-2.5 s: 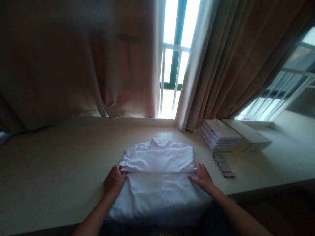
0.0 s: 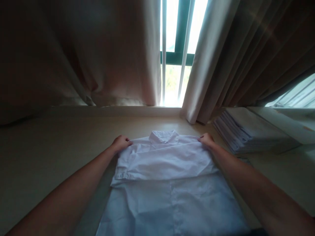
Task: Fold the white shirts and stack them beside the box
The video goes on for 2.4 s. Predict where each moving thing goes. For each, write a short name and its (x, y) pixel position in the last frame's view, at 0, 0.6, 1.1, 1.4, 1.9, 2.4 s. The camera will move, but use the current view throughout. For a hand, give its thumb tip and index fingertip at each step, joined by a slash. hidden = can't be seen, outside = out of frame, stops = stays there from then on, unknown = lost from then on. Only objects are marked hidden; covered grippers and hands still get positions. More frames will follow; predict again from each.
white collared shirt: (167, 180) (165, 170) (165, 179) (165, 181) (166, 186) (167, 197)
left hand: (132, 143)/(129, 145) (131, 130)/(127, 132) (135, 168)/(134, 154) (134, 166)/(132, 153) (106, 228)/(100, 205) (107, 226)/(101, 206)
right hand: (198, 140)/(200, 139) (199, 127)/(200, 127) (198, 160)/(202, 149) (198, 157)/(203, 147) (219, 203)/(221, 185) (221, 204)/(224, 187)

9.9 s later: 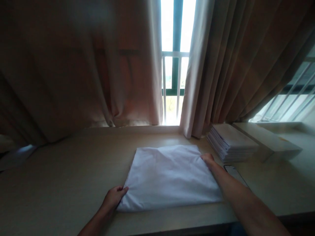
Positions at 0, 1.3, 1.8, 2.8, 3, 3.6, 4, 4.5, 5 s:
white collared shirt: (169, 177) (165, 182) (171, 187) (169, 191) (170, 192) (170, 193) (169, 192) (169, 189) (169, 187)
left hand: (129, 186)/(129, 190) (151, 202)/(146, 186) (154, 209)/(150, 191) unknown
right hand: (201, 155)/(201, 157) (196, 194)/(199, 179) unknown

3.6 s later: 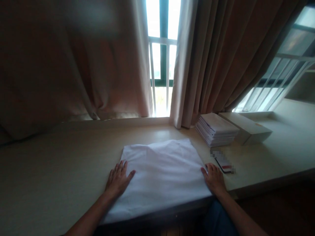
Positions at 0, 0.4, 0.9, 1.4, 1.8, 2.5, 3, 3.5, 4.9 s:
left hand: (133, 172)/(127, 163) (133, 172)/(125, 163) (134, 171)/(129, 160) (142, 150)/(140, 145) (139, 156)/(134, 147) (137, 164)/(133, 155) (137, 163)/(133, 155) (136, 162)/(131, 154) (129, 186)/(119, 177)
right hand: (203, 169)/(206, 166) (165, 173)/(166, 161) (146, 158)/(150, 150) (147, 157)/(150, 149) (147, 157)/(150, 149) (177, 144)/(180, 139) (175, 154)/(178, 144) (186, 162)/(189, 153) (192, 180)/(195, 167)

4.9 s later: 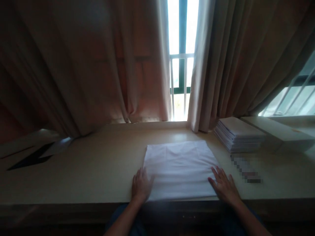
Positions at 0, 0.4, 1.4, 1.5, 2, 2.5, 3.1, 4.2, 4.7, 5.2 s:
white collared shirt: (180, 170) (178, 171) (182, 169) (182, 170) (182, 169) (179, 172) (180, 172) (182, 171) (181, 173) (182, 178)
left hand: (154, 175)/(146, 168) (152, 176)/(144, 169) (151, 176)/(146, 167) (151, 176)/(146, 167) (151, 177)/(146, 167) (153, 176)/(147, 167) (153, 176)/(147, 167) (153, 174)/(146, 165) (143, 201)/(154, 185) (136, 203)/(151, 193)

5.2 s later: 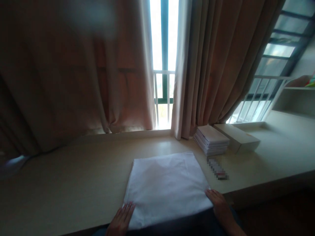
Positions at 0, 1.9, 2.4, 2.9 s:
white collared shirt: (167, 187) (160, 170) (160, 167) (159, 165)
left hand: (120, 223)/(136, 208) (137, 150)/(137, 151) (136, 148)/(135, 149) (131, 156)/(132, 155)
right hand: (218, 205)/(204, 192) (188, 145)/(187, 146) (188, 143)/(187, 145) (192, 147)/(189, 148)

